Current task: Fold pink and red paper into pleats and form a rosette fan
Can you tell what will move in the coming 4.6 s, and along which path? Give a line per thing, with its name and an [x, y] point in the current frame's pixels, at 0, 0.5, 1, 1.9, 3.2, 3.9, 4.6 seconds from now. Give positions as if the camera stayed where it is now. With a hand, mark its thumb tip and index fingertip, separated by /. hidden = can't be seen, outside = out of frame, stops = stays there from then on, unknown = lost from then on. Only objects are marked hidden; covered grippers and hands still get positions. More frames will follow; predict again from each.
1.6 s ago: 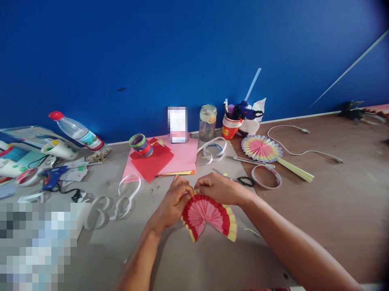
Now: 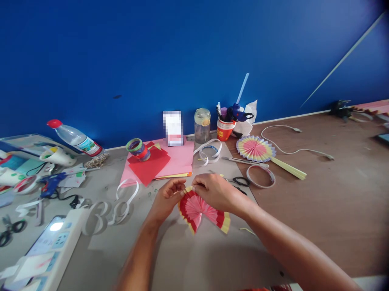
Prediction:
pink, red and yellow pleated paper fan: [203, 209] [203, 209] [202, 212] [197, 205] [194, 201] stops
white tape roll with loose strip: [210, 150] [210, 150] [210, 150] [210, 150] [187, 162] [202, 150] [206, 162]
left hand: [185, 190]/[185, 182] [185, 190]/[185, 184] [186, 191]/[187, 185] [186, 189]/[187, 187] [173, 183]/[174, 177] [170, 181]/[172, 179] [176, 184]/[179, 182]
right hand: [198, 187]/[200, 196] [199, 189]/[203, 197] [195, 190]/[199, 198] [217, 159]/[212, 158] [195, 175]/[191, 176] [208, 162]/[204, 161] [241, 173]/[242, 173]

